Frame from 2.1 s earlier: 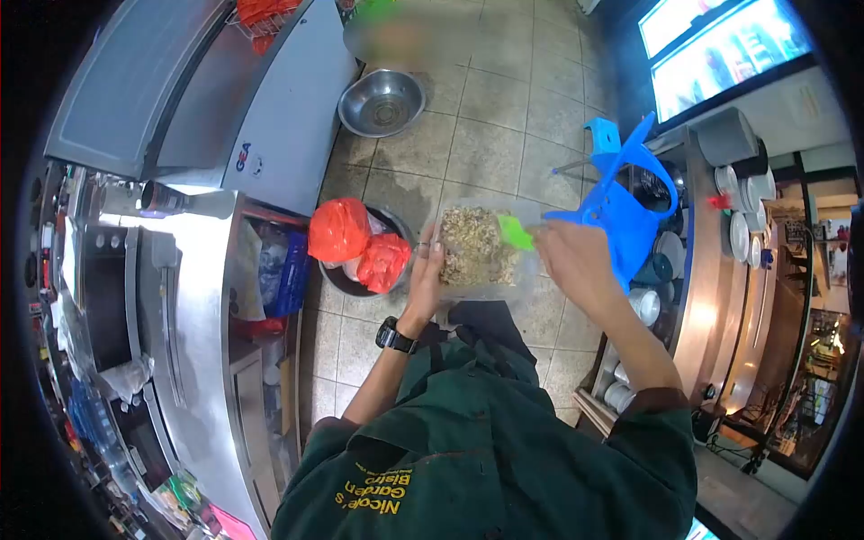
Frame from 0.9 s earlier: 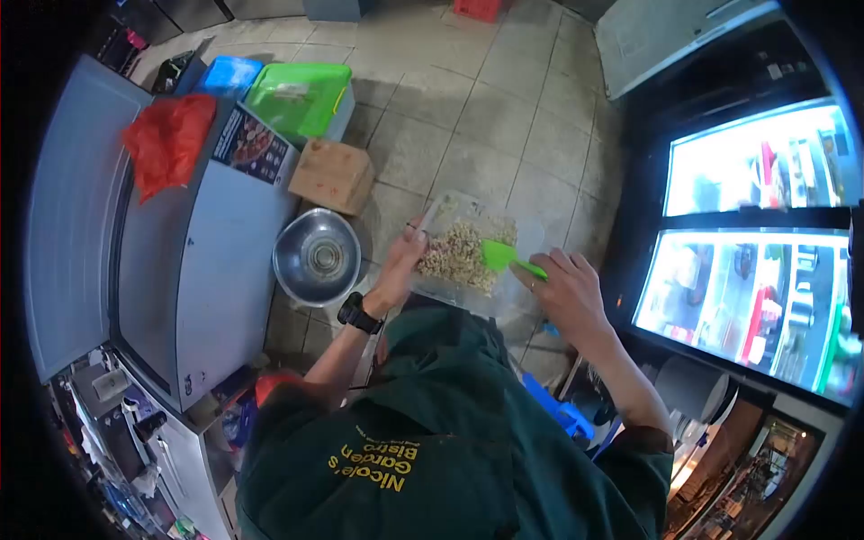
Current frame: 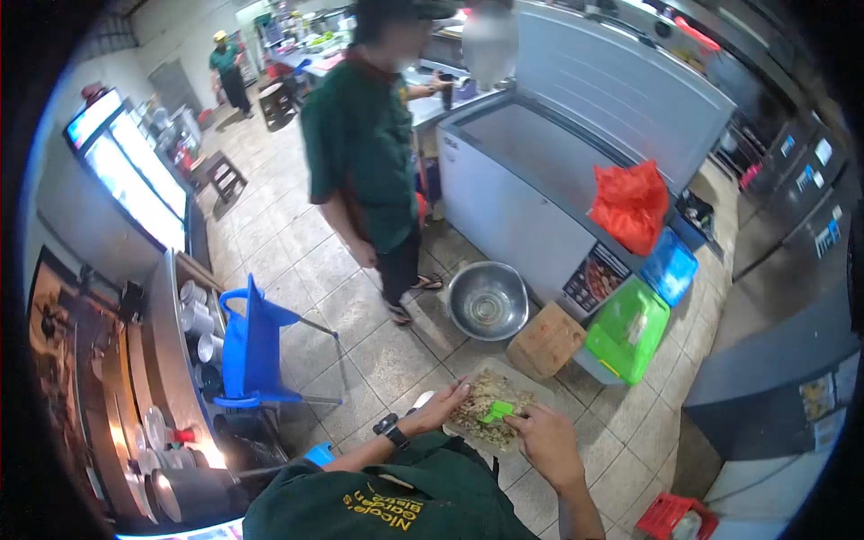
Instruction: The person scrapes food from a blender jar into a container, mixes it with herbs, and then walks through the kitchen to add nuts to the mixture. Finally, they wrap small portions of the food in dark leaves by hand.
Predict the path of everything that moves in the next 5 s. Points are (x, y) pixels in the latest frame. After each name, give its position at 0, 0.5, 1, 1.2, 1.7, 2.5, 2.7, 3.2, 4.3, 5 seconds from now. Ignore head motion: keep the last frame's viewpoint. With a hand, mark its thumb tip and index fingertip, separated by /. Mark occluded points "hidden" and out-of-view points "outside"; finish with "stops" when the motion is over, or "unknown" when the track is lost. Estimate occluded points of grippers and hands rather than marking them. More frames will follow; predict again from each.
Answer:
clear plastic container of chopped mixture: (494, 406) (434, 303) (427, 263) (478, 302) (583, 358) (572, 302) (589, 302) (664, 370) (770, 300) (768, 243)
green spatula: (506, 413) (428, 314) (431, 270) (487, 311) (598, 380) (588, 316) (601, 319) (670, 391) (774, 306) (778, 246)
left hand: (470, 389)/(476, 380) (396, 294)/(402, 295) (391, 271)/(394, 274) (434, 314)/(434, 315) (493, 317)/(480, 294) (376, 67)/(366, 58) (480, 162)/(482, 169) (652, 353)/(656, 367) (765, 293)/(759, 299) (767, 237)/(761, 239)
right hand: (522, 432)/(509, 421) (444, 337)/(437, 320) (444, 296)/(451, 263) (494, 317)/(526, 293) (614, 383)/(602, 378) (606, 312)/(591, 307) (619, 317)/(604, 308) (674, 393)/(672, 392) (777, 308)/(775, 307) (780, 252)/(778, 245)

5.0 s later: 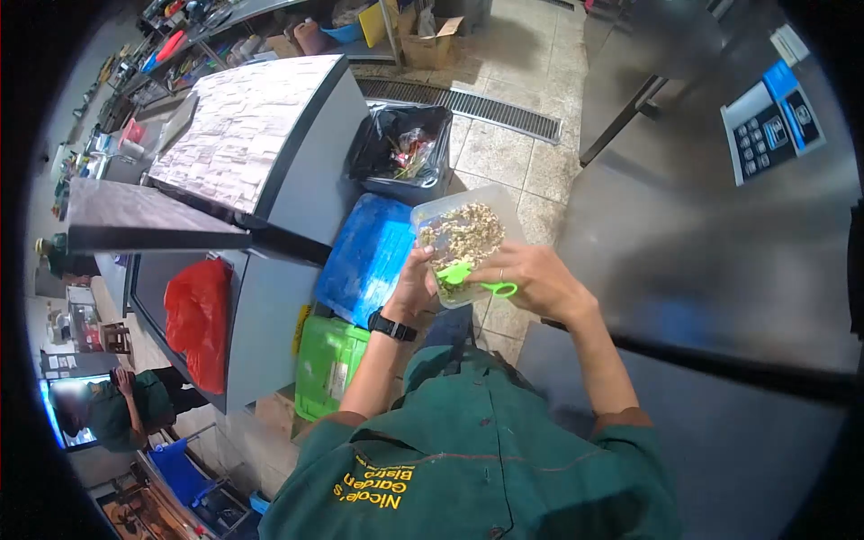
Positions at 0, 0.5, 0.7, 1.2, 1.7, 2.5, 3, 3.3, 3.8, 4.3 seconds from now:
clear plastic container of chopped mixture: (466, 243) (498, 108) (497, 72) (480, 21) (416, 15) (314, 31) (288, 13) (254, 29) (230, 41) (225, 50)
green spatula: (473, 278) (541, 63) (528, 41) outside outside outside outside outside (224, 22) (208, 36)
left hand: (431, 249)/(449, 231) (466, 86)/(472, 88) (474, 49)/(471, 56) (460, 0)/(469, 4) (398, 7)/(402, 8) (292, 19)/(294, 22) (276, 8)/(278, 11) (243, 26)/(245, 27) (217, 38)/(215, 47) (218, 44)/(220, 57)
right hand: (497, 287)/(470, 280) (541, 62)/(543, 66) (529, 39)/(529, 43) outside outside outside outside outside (223, 20)/(220, 20) (208, 32)/(205, 34)

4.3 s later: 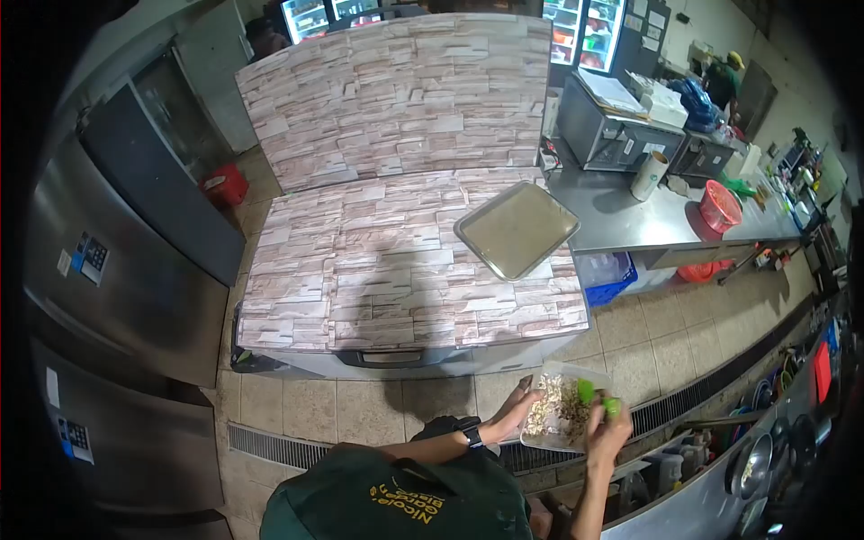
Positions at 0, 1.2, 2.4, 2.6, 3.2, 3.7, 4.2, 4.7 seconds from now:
clear plastic container of chopped mixture: (563, 406) (571, 466) outside outside outside outside stops
green spatula: (598, 398) (579, 485) outside outside outside outside stops
left hand: (540, 392)/(536, 376) (572, 433)/(581, 443) outside outside outside outside outside outside
right hand: (599, 404)/(603, 392) (559, 503)/(580, 488) outside outside outside outside unknown

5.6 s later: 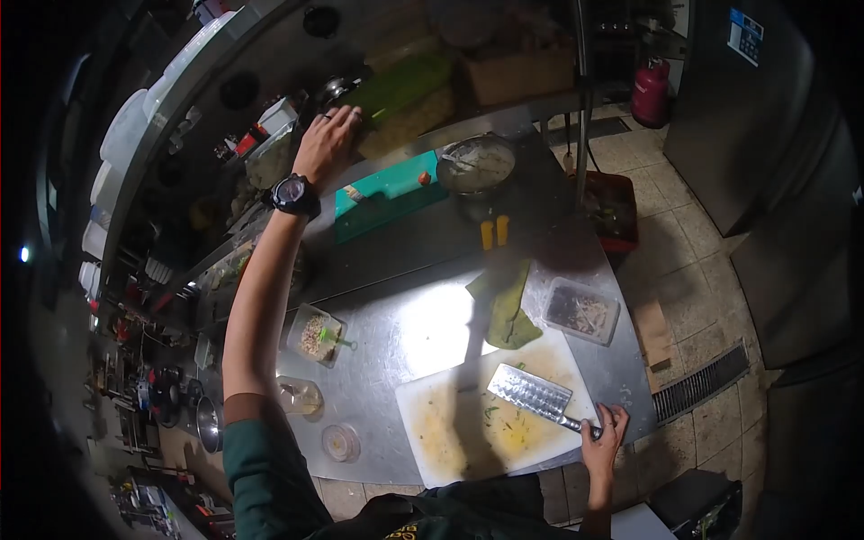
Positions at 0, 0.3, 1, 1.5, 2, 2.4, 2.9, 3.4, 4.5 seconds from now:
green plastic lid: (401, 81) (360, 128) (450, 426) (447, 437) (437, 447) (403, 458) (381, 383) (361, 385) (361, 385)
yellowish tub of nuts: (406, 112) (372, 156) (456, 434) (446, 445) (437, 451) (444, 445) stops
clear blender jar: (298, 397) (298, 397) (298, 397) (298, 397) (298, 397) (298, 397) (298, 397) (298, 397) (376, 456)
left hand: (365, 134)/(356, 111) (331, 176)/(337, 157) (398, 465)/(404, 462) (403, 468)/(401, 453) (438, 425)/(434, 423) (382, 408)/(382, 421) (357, 367)/(356, 365) (293, 409)/(276, 403) (359, 467)/(350, 447)
right hand: (587, 424)/(600, 406) (590, 398)/(597, 388) (485, 414)/(467, 406) (476, 442)/(489, 428) (487, 452)/(487, 443) (482, 450)/(482, 436) (452, 460)/(449, 434) (449, 473)/(442, 450) (365, 475)/(364, 466)

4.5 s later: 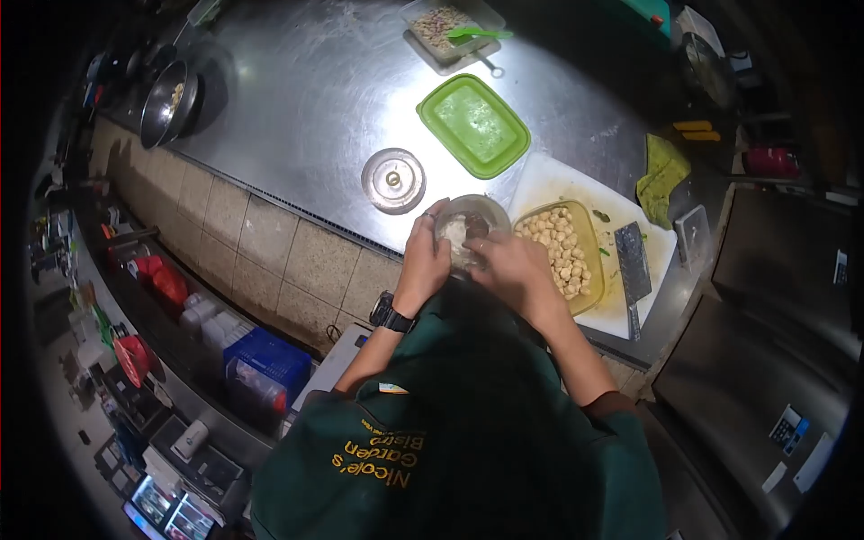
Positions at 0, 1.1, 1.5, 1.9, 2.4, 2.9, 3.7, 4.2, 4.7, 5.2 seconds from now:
clear blender jar: (471, 232) (474, 232) (479, 229) (492, 211) stops
small dark wrapped packet: hidden hidden hidden hidden hidden hidden (675, 480) (675, 480) (675, 480) (661, 329)
left hand: (439, 238)/(442, 201) (456, 264)/(436, 230) (458, 266)/(439, 230) (446, 258)/(422, 226) (471, 244)/(453, 221) (503, 295)/(503, 282) (568, 290)/(575, 274) (619, 325)/(636, 309) (634, 349)/(639, 335) (640, 352)/(650, 340)
right hand: (477, 264)/(480, 248) (479, 248)/(473, 227) (476, 240)/(481, 229) (530, 226)/(550, 236) (544, 286)/(581, 264) (535, 271)/(542, 263) (527, 284)/(552, 256) (645, 372)/(649, 365) (626, 374)/(628, 361) (667, 336)/(670, 333)

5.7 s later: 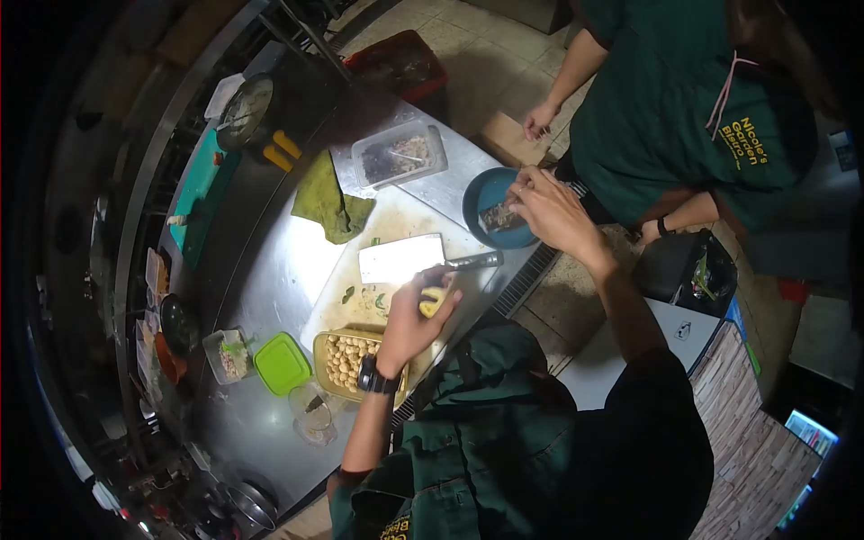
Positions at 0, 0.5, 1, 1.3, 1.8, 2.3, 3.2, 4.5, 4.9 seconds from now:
steel cleaver: (416, 259) (416, 259) (416, 259) (412, 255) (471, 248) (459, 280) (434, 262) (449, 272) (470, 248)
small dark wrapped packet: (501, 216) (461, 283) (434, 289) (431, 296) (431, 283) (426, 288) (421, 271) (414, 280) (425, 313)
left hand: (454, 295)/(446, 271) (448, 298)/(441, 281) (418, 308)/(413, 293) (431, 307)/(417, 295) (434, 297)/(418, 287) (427, 296)/(415, 288) (420, 293)/(412, 282) (428, 300)/(417, 284) (434, 327)/(430, 315)
right hand: (517, 205)/(515, 191) (493, 277)/(491, 271) (474, 270)/(454, 253) (456, 271)/(441, 250) (501, 291)/(498, 278) (494, 330)/(493, 311) (464, 310)/(464, 289) (474, 319)/(475, 300) (488, 295)/(495, 276)

